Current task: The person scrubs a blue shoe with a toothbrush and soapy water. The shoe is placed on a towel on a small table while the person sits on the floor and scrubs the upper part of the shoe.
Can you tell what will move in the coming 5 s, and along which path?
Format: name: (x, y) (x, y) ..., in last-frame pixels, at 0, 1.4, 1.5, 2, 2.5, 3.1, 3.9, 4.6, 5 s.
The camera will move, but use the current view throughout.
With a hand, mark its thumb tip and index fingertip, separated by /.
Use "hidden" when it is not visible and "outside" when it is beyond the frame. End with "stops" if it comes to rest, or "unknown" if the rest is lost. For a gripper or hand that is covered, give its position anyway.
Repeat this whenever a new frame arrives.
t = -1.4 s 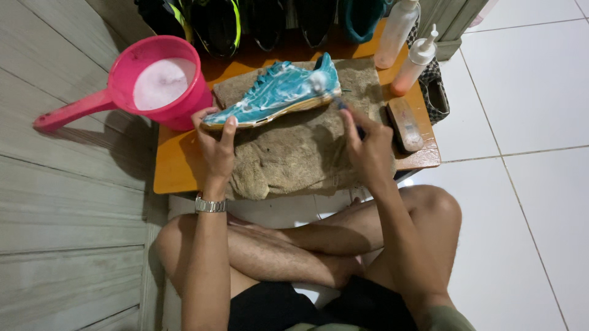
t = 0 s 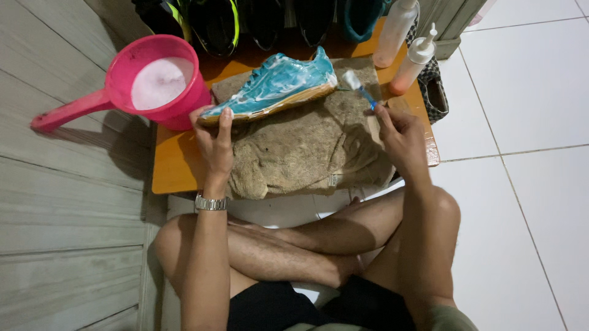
blue toothbrush: (367, 96) (332, 105) (333, 104) (340, 105) (343, 104) (309, 117) (350, 103) (320, 107) (330, 104)
left hand: (232, 109)/(214, 106) (231, 107)/(218, 105) (231, 108)/(219, 107) (229, 109)/(218, 108) (230, 108)/(218, 107) (227, 107)/(216, 106) (231, 106)/(218, 106) (241, 126)/(221, 115) (239, 121)/(219, 112)
right hand: (374, 103)/(371, 131) (332, 119)/(333, 109) (334, 121)/(334, 110) (339, 116)/(336, 107) (340, 114)/(345, 104) (309, 129)/(309, 121) (353, 112)/(344, 108) (323, 122)/(321, 109) (333, 114)/(330, 104)

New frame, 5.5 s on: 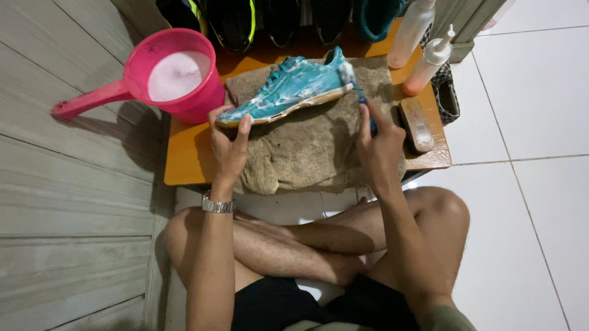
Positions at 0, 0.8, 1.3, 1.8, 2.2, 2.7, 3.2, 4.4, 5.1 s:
blue shoe with yellow logo: (291, 89) (289, 89) (289, 96) (289, 97) (289, 99) (291, 103) (295, 112) (315, 100) (320, 107)
blue toothbrush: (361, 98) (318, 113) (295, 124) (316, 112) (288, 132) (272, 143) (327, 156) (379, 123) (389, 113)
left hand: (251, 115)/(232, 106) (253, 117)/(238, 107) (257, 132)/(238, 110) (259, 131)/(239, 111) (266, 137)/(242, 113) (266, 144)/(238, 114) (267, 140)/(247, 118) (301, 80)/(285, 88) (300, 105)/(293, 100)
right hand: (363, 109)/(359, 100) (319, 127)/(320, 114) (301, 141)/(300, 131) (320, 126)/(317, 111) (295, 145)/(292, 133) (277, 157)/(277, 147) (330, 165)/(329, 159) (382, 131)/(382, 131) (392, 123)/(385, 119)

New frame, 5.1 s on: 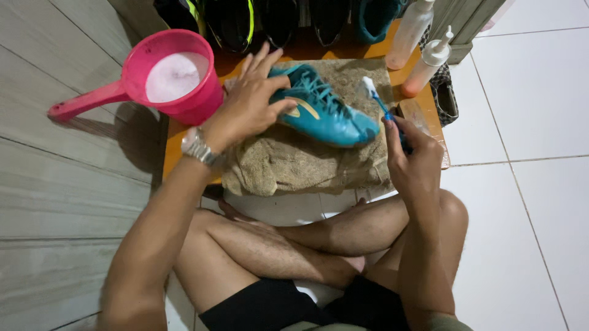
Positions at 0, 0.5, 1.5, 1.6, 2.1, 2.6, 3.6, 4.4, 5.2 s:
blue shoe with yellow logo: (318, 108) (311, 100) (293, 96) stops
blue toothbrush: (387, 113) (328, 124) (314, 132) (322, 135) (296, 130) (309, 121) (283, 137) (302, 137) (323, 116)
left hand: (297, 106)/(291, 101) (287, 100)/(273, 110) (249, 111)/(245, 94) (247, 110)/(245, 94) (242, 111)/(242, 92) (259, 121)/(243, 93) (234, 112)/(244, 96) (244, 114)/(244, 96) (245, 113)/(246, 97)
right hand: (389, 123)/(382, 119) (332, 136)/(330, 125) (319, 150)/(318, 138) (329, 146)/(325, 141) (303, 139)/(296, 134) (316, 129)/(303, 131) (288, 148)/(286, 135) (304, 149)/(304, 139) (327, 125)/(319, 127)

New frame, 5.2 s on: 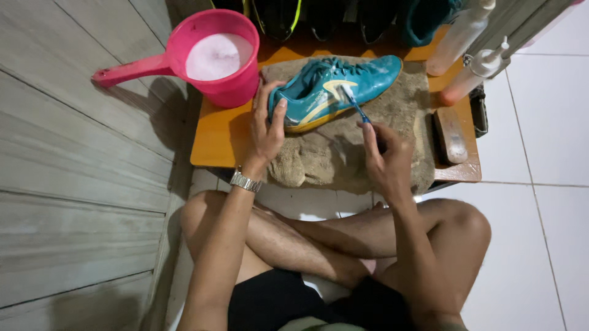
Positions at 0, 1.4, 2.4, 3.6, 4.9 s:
blue toothbrush: (363, 114) (228, 27) (352, 106) (318, 131) (366, 118)
left hand: (284, 102)/(286, 86) (283, 110)/(278, 93) (283, 101)/(285, 89) (271, 96)/(283, 91) (284, 101)/(284, 91)
right hand: (366, 124)/(357, 125) (238, 27)/(254, 41) (354, 121)/(352, 105) (327, 148)/(327, 131) (368, 136)/(366, 124)

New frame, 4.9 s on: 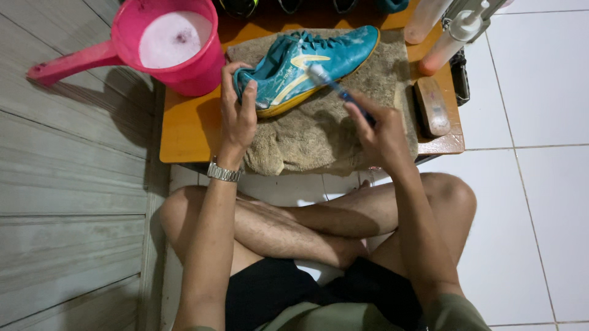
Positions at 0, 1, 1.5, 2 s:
blue toothbrush: (342, 93) (363, 84) (363, 86) (356, 92)
right hand: (346, 112)/(343, 100) (364, 99)/(363, 87) (366, 100)/(361, 89) (358, 106)/(355, 92)

